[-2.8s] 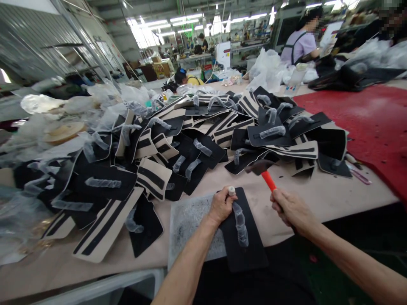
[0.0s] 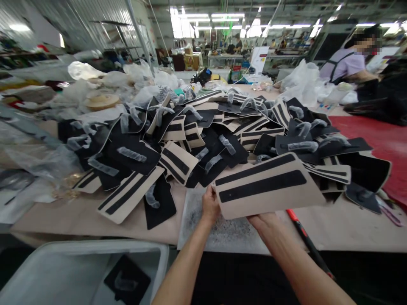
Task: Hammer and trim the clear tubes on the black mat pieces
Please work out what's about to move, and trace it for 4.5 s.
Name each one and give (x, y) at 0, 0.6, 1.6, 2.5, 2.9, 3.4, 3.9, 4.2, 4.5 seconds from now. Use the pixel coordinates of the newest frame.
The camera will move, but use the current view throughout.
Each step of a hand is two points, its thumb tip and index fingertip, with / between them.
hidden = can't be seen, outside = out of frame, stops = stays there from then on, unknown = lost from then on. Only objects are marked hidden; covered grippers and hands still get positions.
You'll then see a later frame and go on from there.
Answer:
red and black claw hammer: (300, 229) (300, 229) (300, 229) (300, 229) (300, 229) (300, 229) (300, 229) (297, 218) (298, 222)
white-handled punch tool: (213, 188) (214, 184) (216, 189) (235, 183) (241, 182) (239, 182) (243, 183) (245, 186) (246, 188)
black mat piece with clear tube and striped back: (267, 186) hidden outside hidden hidden hidden hidden hidden hidden
black mat piece with clear tube and striped back: (178, 163) (178, 163) (182, 162) (255, 222) (250, 227) (250, 226) (253, 227) stops
right hand: (245, 184)/(232, 185) (216, 176)/(212, 173) (189, 161)/(193, 163) (261, 230)/(257, 224) (255, 221)/(244, 210) (255, 219)/(244, 211) (256, 218)/(246, 209) (294, 214)/(297, 209) (288, 219)/(289, 220)

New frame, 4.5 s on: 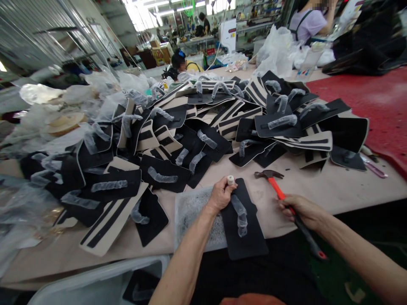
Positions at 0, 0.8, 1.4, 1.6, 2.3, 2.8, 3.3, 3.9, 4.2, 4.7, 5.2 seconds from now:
red and black claw hammer: (286, 204) (272, 192) (284, 197) (284, 197) (284, 197) (284, 197) (284, 197) (284, 197) (284, 197) (286, 202) (310, 174)
white-handled punch tool: (231, 181) (232, 184) (231, 183) (230, 183) (201, 171) (223, 177) (226, 178) (232, 184) (233, 182) (237, 186) (237, 183)
black mat piece with clear tube and striped back: (244, 219) (244, 219) (244, 219) (243, 221) (246, 204) (246, 222) stops
left hand: (234, 185)/(236, 183) (235, 188)/(236, 187) (235, 189)/(236, 185) (237, 186)/(232, 183) (208, 171)/(206, 168) (230, 179)/(227, 175) (232, 180)/(230, 179) (238, 185)/(236, 183) (238, 185)/(239, 184) (240, 189)/(241, 187) (240, 189)/(241, 187)
right hand: (276, 203)/(278, 203) (269, 187)/(278, 195) (262, 200)/(256, 187) (238, 215)/(229, 213) (254, 199)/(250, 197) (235, 210)/(238, 197) (233, 210)/(237, 200) (234, 210)/(237, 199) (266, 199)/(267, 190) (280, 192)/(280, 201) (295, 180)/(297, 188)

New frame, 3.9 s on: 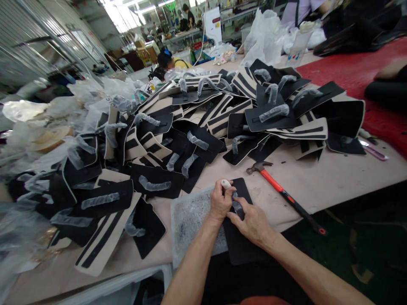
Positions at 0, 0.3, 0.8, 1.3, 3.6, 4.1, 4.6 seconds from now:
red and black claw hammer: (282, 191) (282, 191) (282, 198) (303, 171) (284, 194) stops
white-handled punch tool: (226, 185) (226, 182) (231, 186) (231, 183) (205, 194) (206, 192) (210, 187)
black mat piece with clear tube and striped back: (142, 229) (142, 229) (142, 229) (142, 229) (142, 229) (143, 234) (223, 210)
left hand: (232, 186)/(230, 183) (232, 185)/(233, 184) (234, 189)/(236, 187) (234, 189)/(235, 187) (211, 198)/(210, 197) (212, 196)/(210, 196) unknown
right hand: (230, 212)/(233, 200) (262, 198)/(262, 187) (275, 189)/(276, 198) (285, 180)/(290, 188) outside (125, 240)/(119, 243) (216, 212)/(212, 188)

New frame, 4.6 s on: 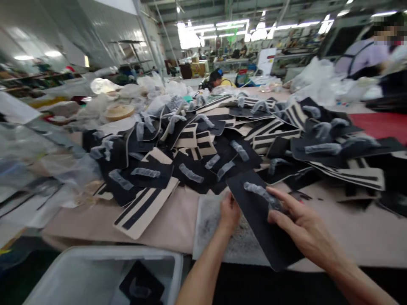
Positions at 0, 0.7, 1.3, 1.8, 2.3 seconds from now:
white-handled punch tool: (246, 193) (257, 188) (256, 187) (258, 188) (263, 193)
black mat piece with clear tube and striped back: (266, 216) (270, 236) (273, 236) (274, 236) (277, 237)
right hand: (270, 212)/(263, 191) (272, 235)/(269, 220) (266, 233)/(267, 225) (266, 233)/(267, 226) (303, 221)/(302, 213)

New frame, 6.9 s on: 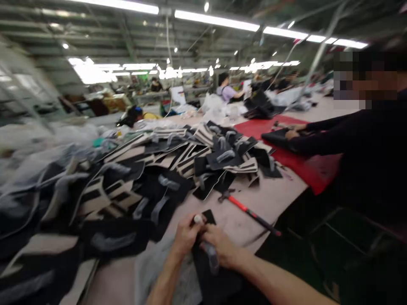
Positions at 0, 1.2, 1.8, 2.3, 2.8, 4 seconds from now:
red and black claw hammer: (245, 210) (245, 210) (245, 210) (245, 210) (247, 214) (237, 207)
white-handled punch tool: (198, 219) (188, 217) (193, 218) (196, 220) (199, 221) (204, 222)
black mat piece with clear tube and striped back: (211, 257) (217, 257) (220, 257) stops
left hand: (205, 222)/(206, 222) (193, 217)/(191, 216) (196, 217)/(196, 217) (203, 220)/(198, 222) (204, 223)/(203, 220) (207, 226)/(208, 221)
right hand: (199, 247)/(197, 243) (204, 238)/(204, 230) (204, 248)/(205, 237) (205, 249)/(204, 235) (246, 217)/(248, 215) (232, 213)/(240, 218)

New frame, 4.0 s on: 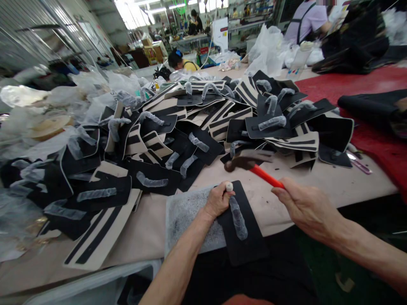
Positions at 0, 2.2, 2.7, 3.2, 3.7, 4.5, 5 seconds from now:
red and black claw hammer: (281, 187) (276, 195) stops
white-handled punch tool: (229, 187) (200, 192) (202, 191) (197, 189) (197, 188) (212, 178) (215, 180)
black mat piece with clear tube and striped back: (102, 231) (102, 231) (99, 243) (211, 208) (225, 215) (234, 222) (235, 222)
left hand: (232, 191)/(233, 188) (206, 197)/(204, 194) (205, 195)/(203, 196) (202, 189)/(203, 190) (202, 188)/(203, 190) (217, 178)/(217, 177) (220, 180)/(219, 180)
right hand: (272, 193)/(279, 201) (124, 231)/(126, 229) (88, 250)/(90, 257) (210, 216)/(217, 226) (220, 221)/(222, 215) (234, 221)/(229, 203) (230, 215)/(228, 205)

